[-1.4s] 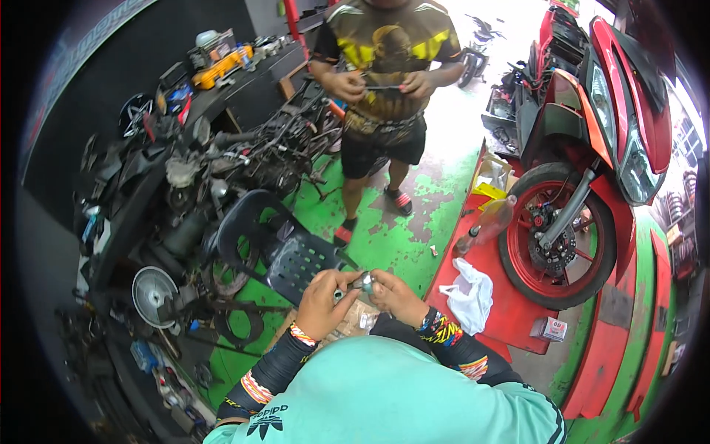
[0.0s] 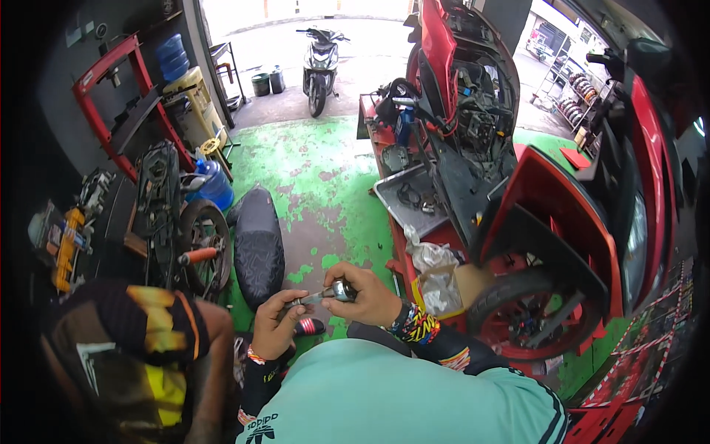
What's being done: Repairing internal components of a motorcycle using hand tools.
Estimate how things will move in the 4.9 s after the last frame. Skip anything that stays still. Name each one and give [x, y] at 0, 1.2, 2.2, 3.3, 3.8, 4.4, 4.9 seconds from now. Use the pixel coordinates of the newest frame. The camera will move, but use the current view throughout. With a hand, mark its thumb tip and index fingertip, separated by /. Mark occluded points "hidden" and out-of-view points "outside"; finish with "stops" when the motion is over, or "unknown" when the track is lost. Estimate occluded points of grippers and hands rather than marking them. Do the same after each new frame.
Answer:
chrome socket wrench with extension: [327, 293] [489, 170] [488, 139] [494, 133] [485, 160] [493, 134] [482, 162]
left hand: [305, 310]/[305, 298] [397, 158]/[414, 148] [470, 130]/[481, 128] [492, 111]/[494, 120] [459, 180]/[462, 185] [483, 112]/[485, 117] [466, 178]/[469, 169]
right hand: [328, 304]/[327, 286] [501, 151]/[501, 158] [508, 142]/[489, 149] [505, 144]/[486, 149] [494, 143]/[493, 153] [504, 144]/[494, 142] [498, 138]/[503, 138]

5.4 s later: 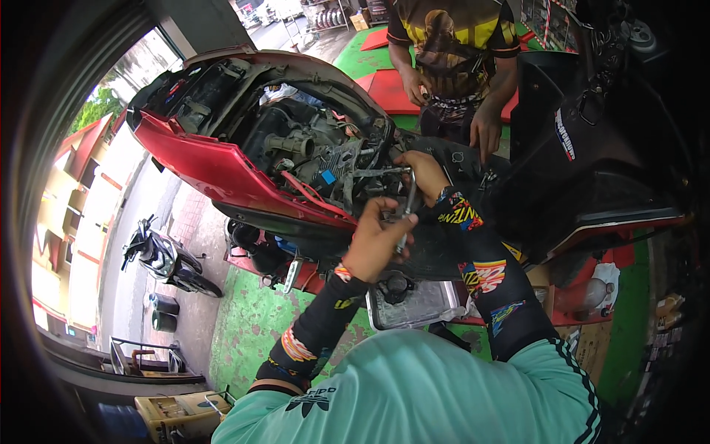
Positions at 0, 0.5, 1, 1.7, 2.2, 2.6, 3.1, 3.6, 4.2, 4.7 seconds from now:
chrome socket wrench with extension: [412, 191] [435, 193] [428, 189] [424, 195] [422, 163] [424, 194] [421, 179] [423, 191] [422, 186] [426, 184]
left hand: [414, 220]/[398, 209] [433, 233]/[428, 209] [432, 233]/[422, 207] [434, 239]/[432, 232] [418, 168]/[420, 169] [436, 239]/[434, 233] [421, 189]/[422, 196] [439, 231]/[436, 234] [437, 211]/[431, 218] [436, 204]/[432, 213]
right hand: [404, 158]/[395, 161] [428, 156]/[419, 160] [417, 157]/[409, 165] [408, 157]/[405, 158] [417, 154]/[407, 162] [407, 160]/[403, 160] [413, 158]/[407, 164] [408, 159]/[405, 161] [412, 158]/[405, 162] [415, 157]/[407, 159]

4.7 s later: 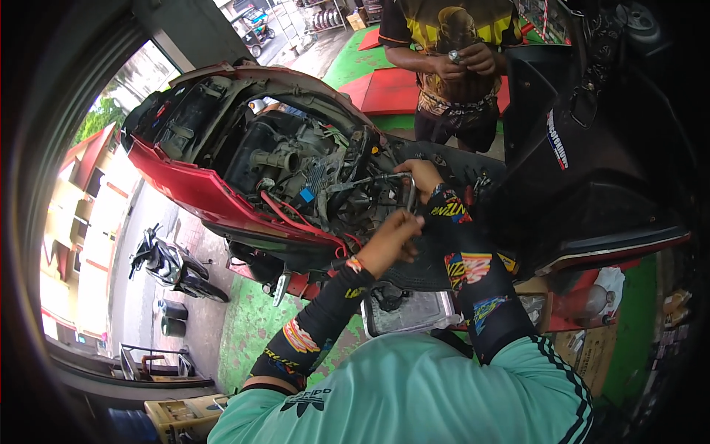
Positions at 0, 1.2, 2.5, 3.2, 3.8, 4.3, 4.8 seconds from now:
chrome socket wrench with extension: [412, 194] [383, 155] [409, 193] [402, 177] [408, 188] [400, 186] [424, 212]
left hand: [418, 218]/[416, 227] [388, 184]/[375, 155] [426, 228]/[430, 227] [397, 216]/[407, 218] [425, 223]/[429, 226] [415, 219]/[415, 227] [432, 273]/[436, 262]
right hand: [403, 165]/[394, 168] [394, 138]/[384, 154] [380, 153]/[376, 150] [387, 143]/[381, 150] [387, 151]/[381, 154] [384, 146]/[378, 149] [402, 181]/[396, 186]

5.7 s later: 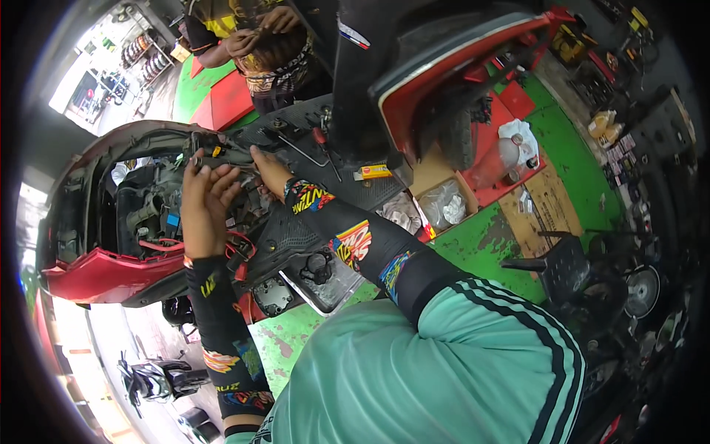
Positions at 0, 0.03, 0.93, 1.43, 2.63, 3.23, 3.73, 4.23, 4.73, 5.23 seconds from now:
chrome socket wrench with extension: [222, 164] [221, 165] [249, 177] [273, 183] [264, 179] [263, 171] [245, 144] [252, 174] [272, 166] [267, 172]
left hand: [204, 172]/[203, 155] [203, 172]/[204, 155] [221, 192]/[235, 184] [318, 226]/[320, 217] [270, 224]/[242, 204] [281, 178]/[251, 192] [252, 156]/[217, 161] [267, 184]/[242, 177] [297, 215]/[276, 198] [288, 220]/[266, 205]
right hand: [250, 150]/[251, 168] [249, 151]/[251, 170] [251, 152]/[253, 171] [250, 160]/[247, 167] [260, 147]/[259, 164] [259, 172]/[261, 187] [284, 138]/[282, 153] unknown

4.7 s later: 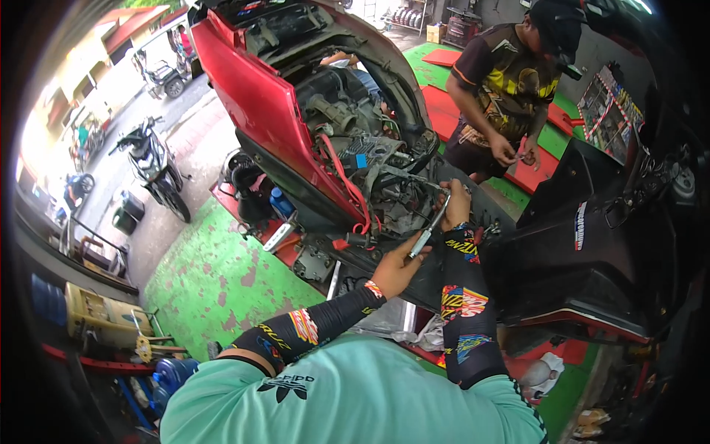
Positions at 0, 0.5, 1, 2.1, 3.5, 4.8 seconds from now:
chrome socket wrench with extension: [442, 211] [436, 210] [437, 200] [432, 189] [430, 182] [434, 174]
left hand: [418, 258]/[420, 231] [414, 255]/[413, 229] [440, 208]/[430, 181] [449, 193]/[431, 172] [465, 172]/[455, 161] [455, 156]/[452, 147]
right hand: [454, 181]/[443, 185] [445, 183]/[434, 187] [450, 182]/[432, 189] [446, 180]/[437, 179] [444, 174]/[442, 172] [443, 166]/[440, 170]

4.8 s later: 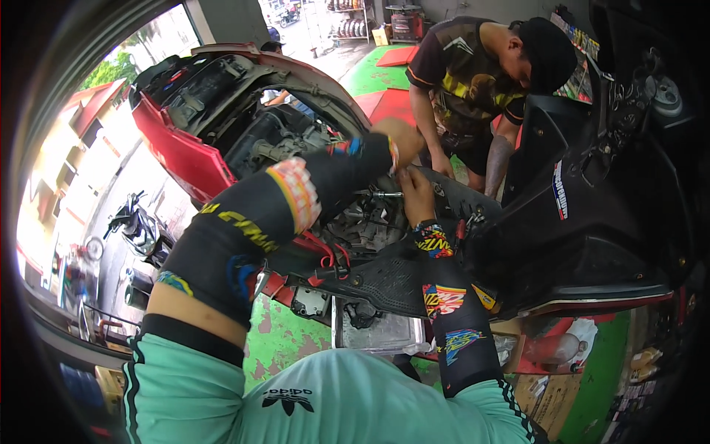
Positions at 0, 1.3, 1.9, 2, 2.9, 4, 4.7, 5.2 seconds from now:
chrome socket wrench with extension: [394, 183] [385, 194] [406, 158] [404, 159] [382, 194] [397, 147] [389, 163] [378, 177]
left hand: [408, 158]/[404, 150] [417, 159]/[414, 150] [425, 150]/[421, 143] [425, 150]/[421, 142] [387, 194]/[379, 181] [435, 119]/[421, 116] [431, 133]/[415, 131] [407, 122]/[390, 125]
right hand: [400, 172]/[400, 176] [401, 166]/[400, 178] [408, 154]/[403, 180] [409, 155]/[403, 180] [367, 194]/[383, 197] [396, 160]/[385, 174] [396, 169]/[392, 179] [375, 176]/[377, 184]

